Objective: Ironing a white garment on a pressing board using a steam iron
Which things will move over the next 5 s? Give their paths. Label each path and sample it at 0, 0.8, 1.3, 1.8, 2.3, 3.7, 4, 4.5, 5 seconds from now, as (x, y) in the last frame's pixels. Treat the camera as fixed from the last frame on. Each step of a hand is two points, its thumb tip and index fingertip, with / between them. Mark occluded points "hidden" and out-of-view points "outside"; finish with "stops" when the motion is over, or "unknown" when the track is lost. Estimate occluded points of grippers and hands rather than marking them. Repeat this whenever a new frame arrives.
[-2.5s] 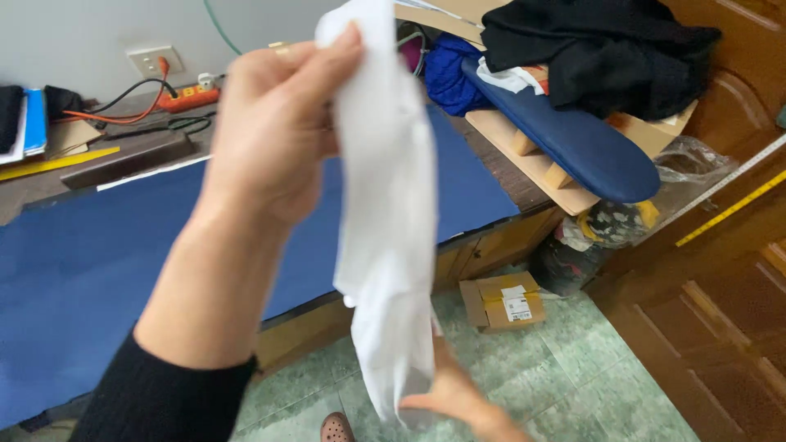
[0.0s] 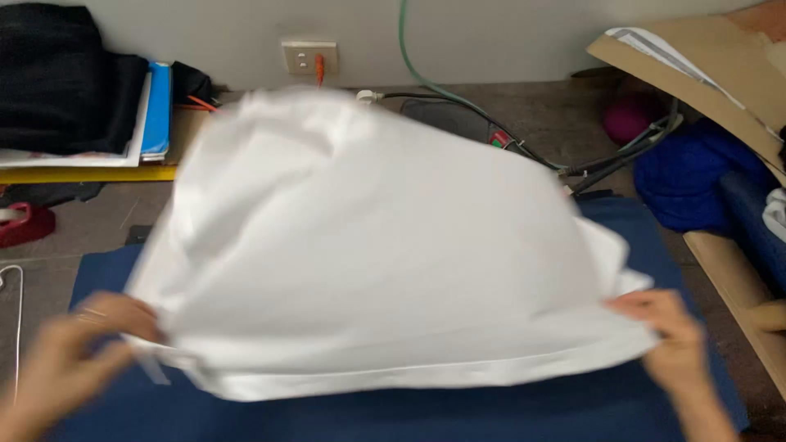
white shirt: (375, 252) (362, 299) (359, 324) (364, 289) (370, 300) (357, 304) (358, 309) (366, 322) (362, 310)
left hand: (134, 346)/(154, 341) (207, 372)/(194, 352) (266, 380)/(261, 364) (314, 265)/(306, 257) (201, 420)/(162, 422) (209, 405)/(194, 381) (196, 436)/(172, 403) (276, 378)/(279, 361) (336, 324)/(339, 310)
right hand: (630, 324)/(623, 305) (561, 338)/(566, 331) (540, 295)/(540, 292) (533, 250)/(540, 246) (582, 327)/(595, 324) (589, 332)/(591, 341) (603, 353)/(612, 363) (577, 298)/(575, 298) (527, 258)/(534, 258)

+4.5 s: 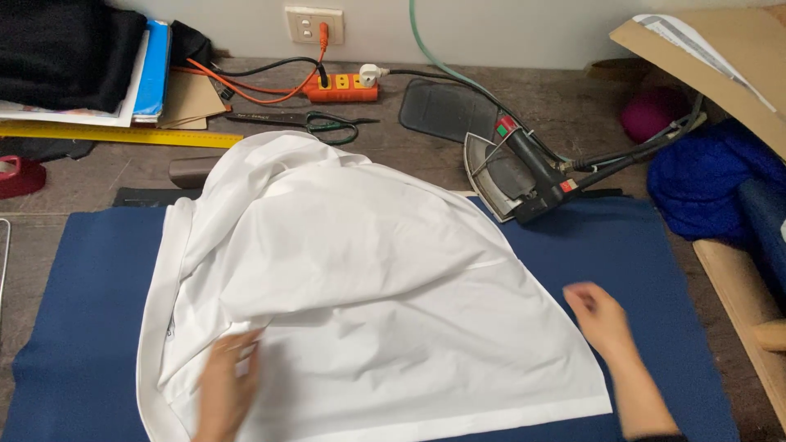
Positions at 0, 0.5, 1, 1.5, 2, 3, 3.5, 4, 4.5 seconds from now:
white shirt: (350, 301) (347, 290) (351, 285) (348, 283) (346, 281) (350, 288) (349, 292) (335, 284) (335, 284)
left hand: (253, 349)/(257, 332) (318, 300)/(322, 287) (314, 277)/(306, 293) (327, 294)/(323, 285) (298, 281)/(295, 285) (187, 427)/(175, 402) (180, 426)/(153, 396) (369, 326)/(358, 292) (367, 325)/(354, 289)
right hand: (569, 295)/(567, 295) (523, 250)/(530, 250) (532, 245)/(539, 244) (529, 254)/(535, 251) (530, 249)/(535, 246) (598, 376)/(608, 374) (606, 381)/(614, 374) (408, 329)/(411, 291) (551, 203)/(562, 181)

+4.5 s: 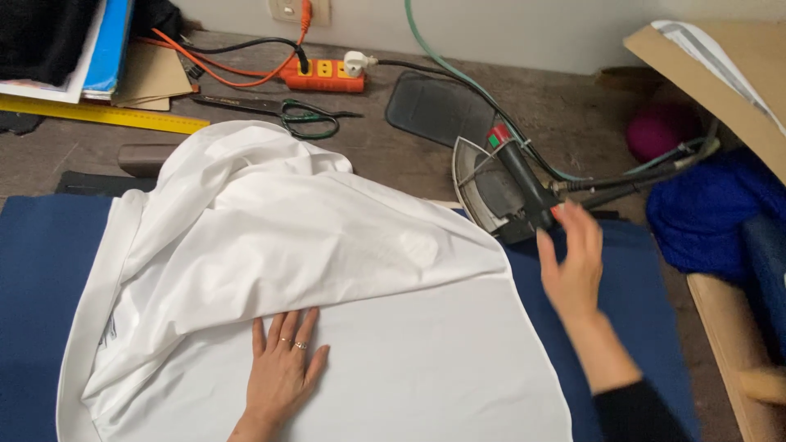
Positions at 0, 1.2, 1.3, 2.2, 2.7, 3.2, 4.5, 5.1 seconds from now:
white shirt: (295, 295) (295, 295) (295, 295) (295, 295) (290, 321) (288, 311) (289, 299) (289, 299)
steam iron: (506, 187) (539, 393) (550, 400) (445, 408) (298, 423) (230, 431) (547, 347) (496, 321)
left hand: (325, 349)/(313, 310) (340, 357)/(330, 319) (340, 373)/(330, 333) (210, 406)/(184, 363) (88, 441)/(95, 407) (47, 441)/(55, 408) (319, 335)/(321, 308) (333, 328)/(342, 296)
right hand: (539, 235)/(554, 211) (547, 410)/(545, 390) (555, 418)/(553, 397) (431, 436)/(443, 417) outside/(286, 427) outside/(207, 441) (548, 345)/(551, 328) (492, 327)/(489, 299)

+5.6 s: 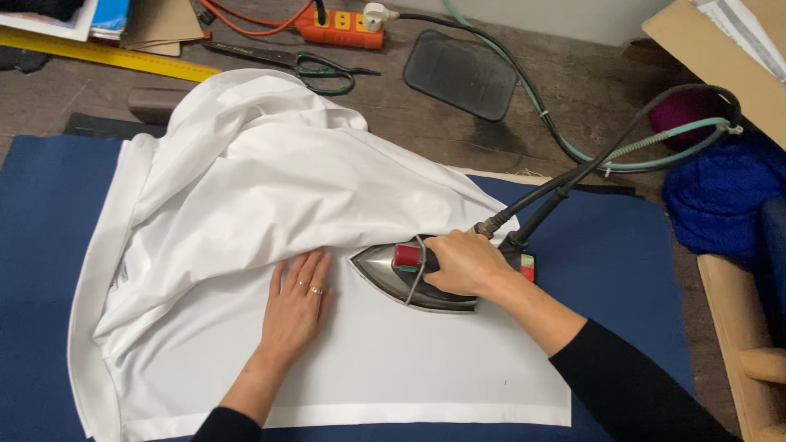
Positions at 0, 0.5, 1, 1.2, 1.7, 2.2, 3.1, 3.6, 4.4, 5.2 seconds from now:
steam iron: (436, 270) (366, 273) (423, 301) (514, 295) (624, 323) (555, 314) (429, 315) (537, 298) (483, 299) (291, 305)
left hand: (329, 290)/(327, 255) (263, 303)/(249, 269) (259, 302)/(247, 267) (259, 303)/(248, 267) (309, 324)/(301, 286) (343, 424)/(357, 404) (337, 431)/(346, 423) (340, 435)/(345, 411) (395, 384)/(402, 377) (202, 302)/(189, 276)
right hand: (427, 277)/(431, 255) (361, 273)/(365, 268) (419, 303)/(423, 295) (508, 290)/(514, 283) (629, 313)/(634, 320) (555, 312)/(557, 314) (427, 318)/(436, 313) (535, 291)/(537, 282) (470, 301)/(482, 303) (268, 319)/(288, 281)

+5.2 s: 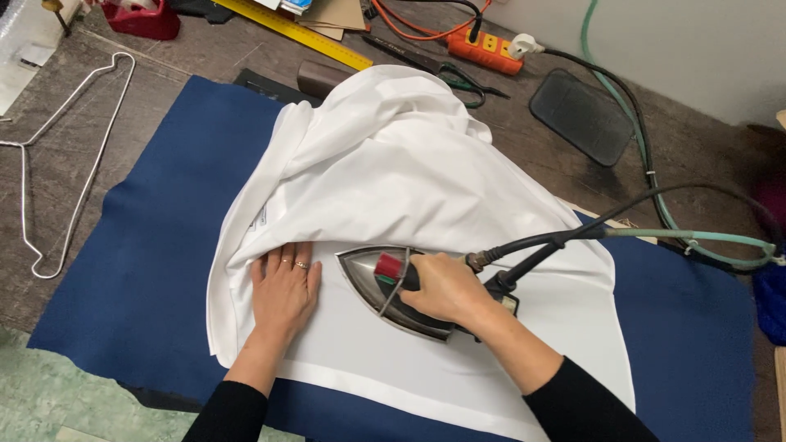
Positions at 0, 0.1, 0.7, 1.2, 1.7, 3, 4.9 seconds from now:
white shirt: (405, 252) (405, 252) (396, 249) (385, 249) (382, 247) (400, 260) (453, 271)
steam iron: (418, 290) (402, 286) (326, 282) (305, 292) (285, 300) (512, 360) (657, 404)
left hand: (319, 265)/(309, 238) (312, 263)/(306, 239) (207, 289)/(205, 297) (198, 288)/(196, 299) (176, 305)/(184, 306) (202, 325)/(194, 330) unknown
right hand: (401, 297)/(413, 267) (383, 293)/(398, 265) (322, 286)/(335, 278) (317, 304)/(325, 294) (293, 318)/(303, 307) (509, 371)/(507, 360) (636, 408)/(631, 405)

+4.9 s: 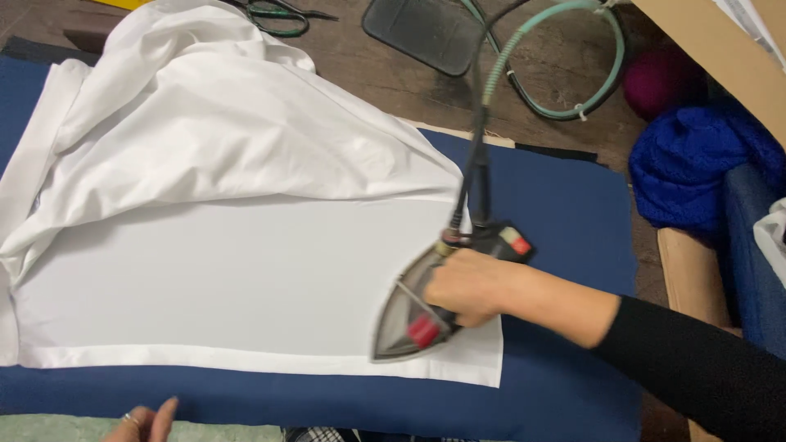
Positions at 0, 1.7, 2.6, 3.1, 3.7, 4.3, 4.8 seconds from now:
white shirt: (246, 203) (246, 203) (243, 213) (229, 190) (261, 319) (242, 269) (229, 259)
steam iron: (442, 295) (559, 194) (561, 204) stops
right hand: (462, 309)/(460, 307) (554, 173)/(569, 183) (478, 332)/(480, 342) (713, 312)/(709, 296) outside (419, 181)/(409, 187) (363, 174)/(371, 178)

